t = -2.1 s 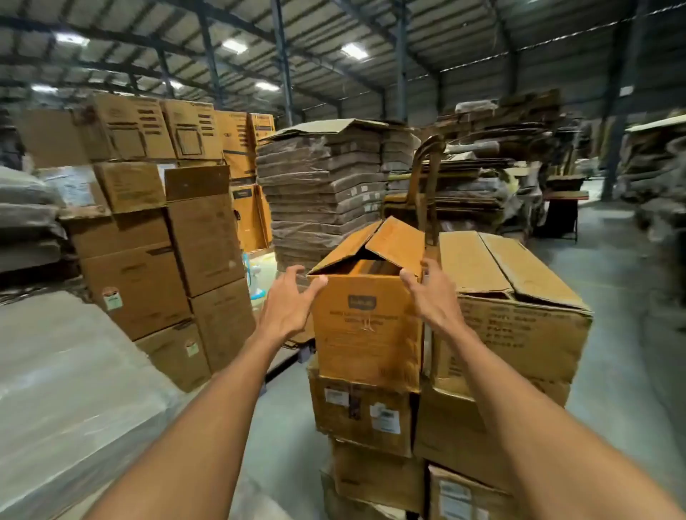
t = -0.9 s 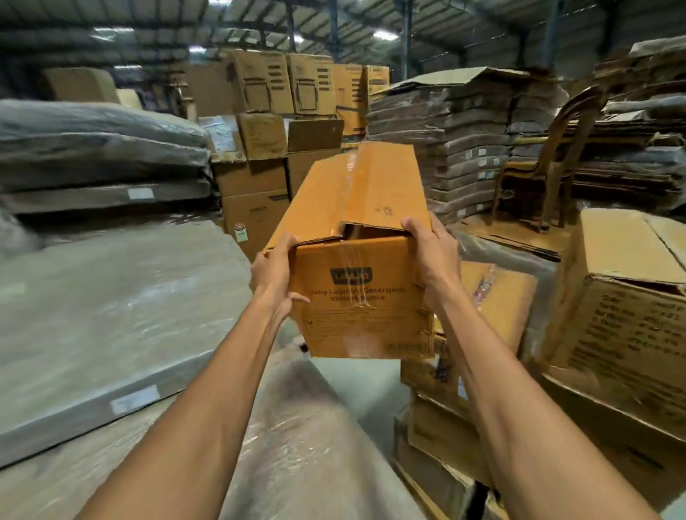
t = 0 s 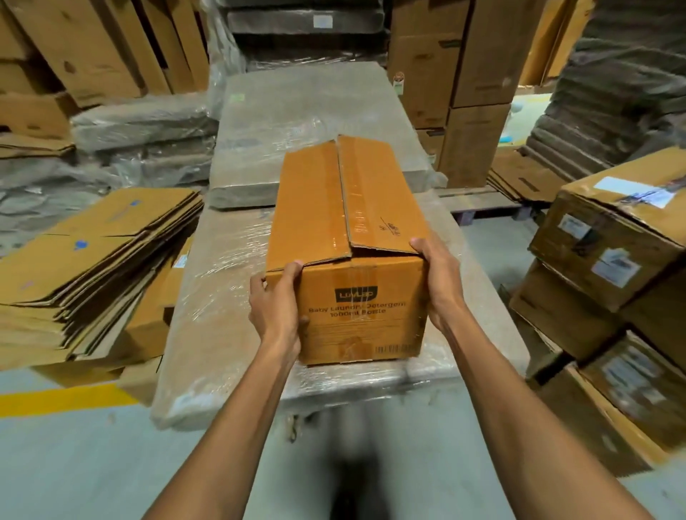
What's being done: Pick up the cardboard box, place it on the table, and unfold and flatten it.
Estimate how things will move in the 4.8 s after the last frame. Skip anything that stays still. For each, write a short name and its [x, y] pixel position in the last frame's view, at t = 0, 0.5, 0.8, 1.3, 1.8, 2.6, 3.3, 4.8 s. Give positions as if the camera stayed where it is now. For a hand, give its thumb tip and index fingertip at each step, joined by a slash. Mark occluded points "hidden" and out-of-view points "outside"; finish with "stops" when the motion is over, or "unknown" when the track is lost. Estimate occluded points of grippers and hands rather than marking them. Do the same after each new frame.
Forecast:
orange LuvLap cardboard box: [349, 252] [350, 264] [357, 261] [355, 255] [354, 237] [331, 182] [343, 257] [339, 268]
left hand: [294, 259]/[281, 272] [299, 301]/[256, 284] [382, 337]/[378, 272] [373, 266]/[368, 220] [377, 192]/[363, 151] [291, 225]/[266, 231] [349, 337]/[351, 350] [339, 270]/[326, 241]
right hand: [413, 237]/[406, 229] [443, 346]/[429, 344] [408, 367]/[383, 374] [408, 344]/[378, 342] [363, 282]/[388, 294] [360, 159]/[418, 77] [325, 276]/[298, 219] [328, 252]/[332, 240]

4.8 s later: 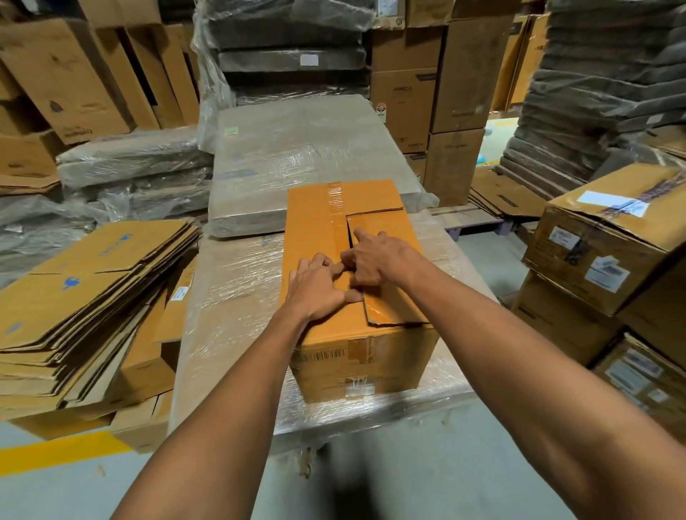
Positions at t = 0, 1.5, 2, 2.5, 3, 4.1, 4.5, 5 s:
orange LuvLap cardboard box: [357, 289] [368, 293] [358, 298] [362, 285] [342, 290] [393, 264] [405, 281] [392, 278]
left hand: [362, 291]/[345, 264] [428, 405]/[406, 333] [396, 370]/[363, 335] [380, 318]/[359, 295] [295, 320]/[266, 296] [338, 316]/[343, 291] [364, 320]/[364, 306] [299, 283]/[263, 255]
right hand: [350, 274]/[351, 262] [358, 264]/[368, 258] [369, 335]/[362, 284] [394, 353]/[376, 290] [390, 357]/[372, 292] [434, 299]/[405, 290] [405, 316]/[398, 308] [408, 321]/[404, 321]

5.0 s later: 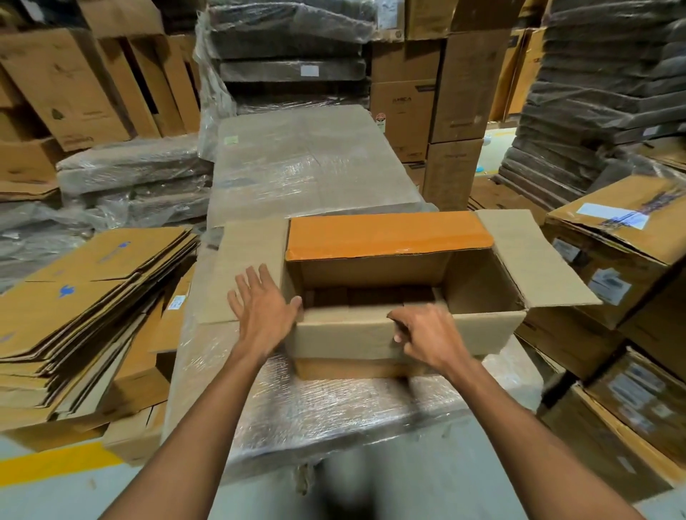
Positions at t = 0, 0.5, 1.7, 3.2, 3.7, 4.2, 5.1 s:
orange LuvLap cardboard box: [391, 292] [399, 301] [404, 316] [403, 310] [374, 307] [350, 305] [330, 335]
left hand: [297, 297]/[261, 268] [292, 315]/[269, 287] [286, 337]/[267, 289] [284, 364]/[279, 373] unknown
right hand: [408, 336]/[404, 337] [413, 341]/[410, 341] [364, 250]/[359, 213] [534, 327]/[543, 328] unknown

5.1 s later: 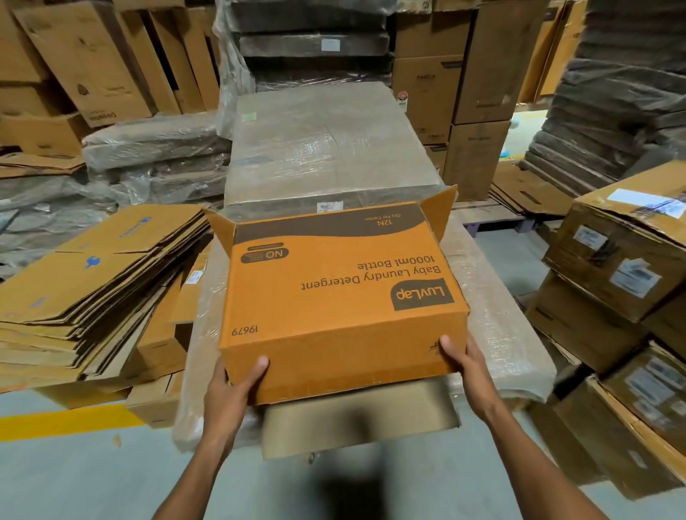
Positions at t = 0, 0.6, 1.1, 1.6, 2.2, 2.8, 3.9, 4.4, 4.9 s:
orange LuvLap cardboard box: [341, 311] [350, 281] [343, 289] [342, 285] [338, 268] [331, 234] [355, 238] [350, 233] [375, 211]
left hand: [267, 354]/[239, 342] [278, 272]/[226, 252] [330, 288]/[290, 305] [305, 284]/[251, 292] [313, 295]/[241, 248] [303, 248]/[244, 200] [305, 245]/[251, 201] [300, 239]/[248, 197] [276, 227]/[292, 204]
right hand: [441, 334]/[446, 318] [445, 257]/[469, 238] [418, 291]/[444, 271] [374, 294]/[381, 271] [368, 221]/[371, 166] [373, 219]/[370, 174] [487, 212]/[497, 209] [365, 277]/[371, 290] [393, 249]/[397, 273]

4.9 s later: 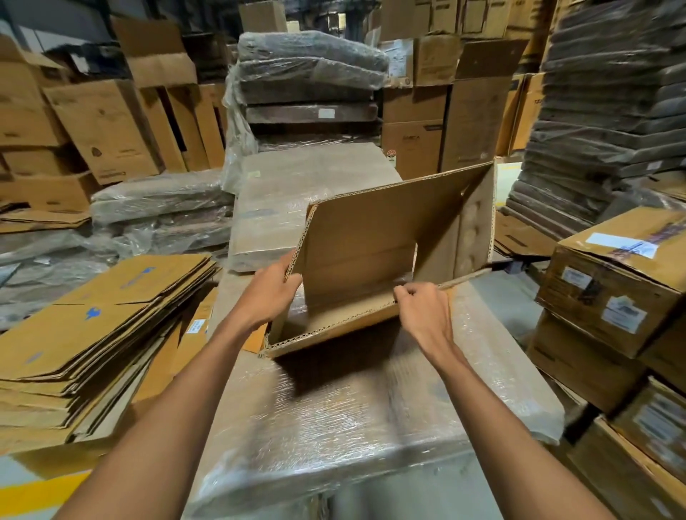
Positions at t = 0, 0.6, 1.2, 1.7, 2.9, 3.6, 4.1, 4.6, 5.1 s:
orange LuvLap cardboard box: [384, 259] [361, 312] [362, 301] [379, 245] [381, 335] [349, 350] [348, 353] [359, 345] [354, 343]
left hand: [295, 275]/[308, 254] [365, 298]/[374, 312] [328, 369]/[318, 388] [353, 190]/[351, 224] [303, 391]/[319, 382] [275, 418]/[271, 415] [269, 422]/[265, 416] [287, 414]/[284, 427] [337, 419]/[341, 428]
right hand: [402, 293]/[407, 315] [383, 245]/[389, 267] [401, 223]/[417, 222] [393, 350]/[375, 375] [410, 383]/[415, 379] [431, 420]/[432, 416] [431, 409]/[431, 417] [433, 392]/[431, 402] [450, 416]/[440, 415]

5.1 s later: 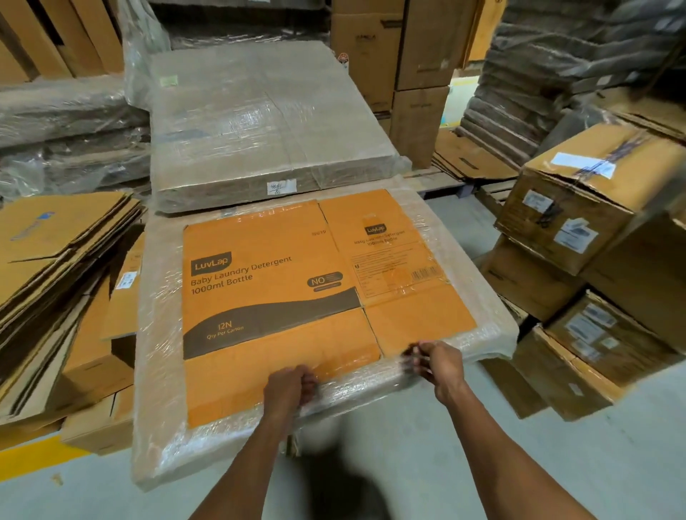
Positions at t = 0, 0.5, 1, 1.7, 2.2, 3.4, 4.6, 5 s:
brown cardboard box with handwriting: [673, 214] [673, 214] outside outside outside [397, 276] [425, 166] [360, 192]
left hand: [308, 371]/[313, 380] [512, 272]/[517, 279] outside outside [661, 45]/[647, 72] [374, 332]/[334, 299] [386, 131]/[338, 111] [345, 255]/[316, 267]
right hand: [424, 354]/[414, 353] [600, 290]/[591, 284] outside outside outside [439, 373]/[427, 383] [428, 194]/[493, 178] [336, 147]/[329, 57]

